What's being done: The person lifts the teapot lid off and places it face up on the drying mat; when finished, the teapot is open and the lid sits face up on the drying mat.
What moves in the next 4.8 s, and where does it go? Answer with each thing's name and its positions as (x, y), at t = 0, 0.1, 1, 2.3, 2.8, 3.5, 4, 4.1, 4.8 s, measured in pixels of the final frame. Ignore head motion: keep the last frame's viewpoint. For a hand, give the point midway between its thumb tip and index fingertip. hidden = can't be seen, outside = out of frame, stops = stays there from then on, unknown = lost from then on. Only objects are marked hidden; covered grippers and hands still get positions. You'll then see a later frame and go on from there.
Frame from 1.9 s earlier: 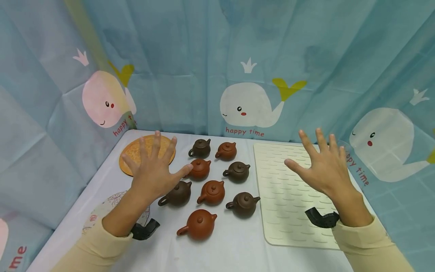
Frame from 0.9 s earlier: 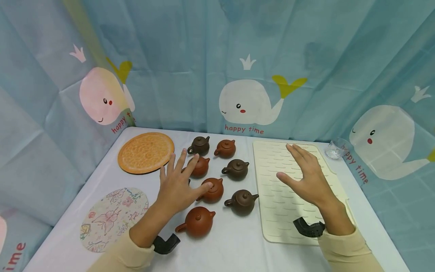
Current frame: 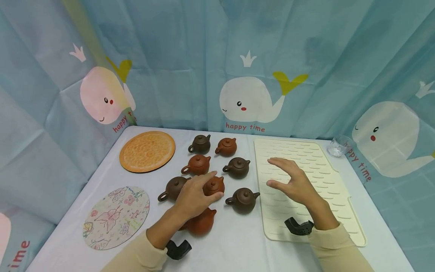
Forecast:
dark brown teapot lid: (245, 195) (245, 195) (245, 195) (244, 193) (247, 187) (252, 185) (262, 184) (265, 185) (297, 188)
left hand: (215, 184) (217, 185) (225, 197) (228, 200) stops
right hand: (265, 174) (263, 175) (246, 190) (242, 193) (248, 189) (251, 184) (258, 186) (261, 187) (295, 191)

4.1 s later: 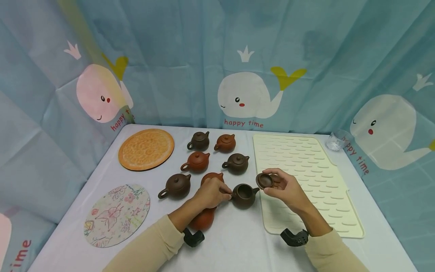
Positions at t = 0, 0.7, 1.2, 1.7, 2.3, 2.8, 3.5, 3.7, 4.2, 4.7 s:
dark brown teapot lid: (264, 181) (296, 183) (316, 191) (333, 202) (333, 216) (330, 216) stops
left hand: (227, 197) (227, 197) (227, 197) (227, 197) (227, 197) (224, 195) (187, 193) (179, 199) (179, 212) (180, 217)
right hand: (260, 183) (294, 186) (314, 193) (329, 204) (327, 216) (326, 216) (337, 202) (327, 200) (280, 197) (233, 200)

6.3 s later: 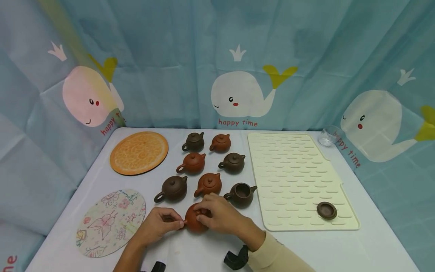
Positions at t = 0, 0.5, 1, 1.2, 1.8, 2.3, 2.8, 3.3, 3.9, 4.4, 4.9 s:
large red clay teapot lid: (196, 214) (197, 211) (206, 204) (213, 199) (228, 192) (243, 188) (263, 187) (287, 189) (302, 197) (298, 201) (294, 202)
right hand: (190, 216) (195, 211) (207, 206) (214, 198) (228, 188) (241, 188) (258, 189) (284, 192) (298, 199) (293, 203) (290, 204)

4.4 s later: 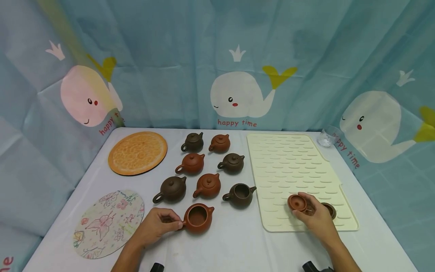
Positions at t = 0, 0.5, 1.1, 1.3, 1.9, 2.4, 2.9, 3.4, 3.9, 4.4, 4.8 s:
small red clay teapot lid: (209, 181) (209, 181) (209, 181) (209, 181) (209, 181) (209, 181) (209, 181) (207, 182) (207, 181) (206, 176) (210, 170)
left hand: (177, 226) (177, 226) (172, 213) (171, 202) (184, 189) (190, 192) stops
right hand: (292, 203) (290, 204) (294, 202) (296, 197) (271, 177) (235, 174) (208, 176) (201, 181) (201, 181) (203, 175) (210, 168)

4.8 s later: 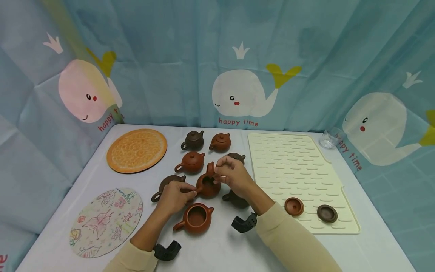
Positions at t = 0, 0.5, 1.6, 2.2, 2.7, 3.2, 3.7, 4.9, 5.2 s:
small red clay teapot lid: (211, 170) (221, 167) (260, 167) (288, 167) (304, 167) (315, 170) (320, 174) (318, 188) (317, 188)
right hand: (210, 168) (220, 162) (252, 169) (282, 168) (299, 169) (309, 171) (313, 176) (312, 188) (311, 189)

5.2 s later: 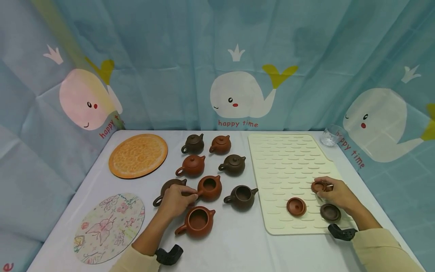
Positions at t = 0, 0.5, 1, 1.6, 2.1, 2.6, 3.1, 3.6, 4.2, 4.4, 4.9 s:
left hand: (192, 197) (188, 194) (167, 185) (146, 186) (149, 192) (152, 197) stops
right hand: (313, 188) (320, 180) (319, 173) (307, 174) (294, 174) (276, 172) (253, 170) (231, 174) (196, 179) (185, 182) (169, 186)

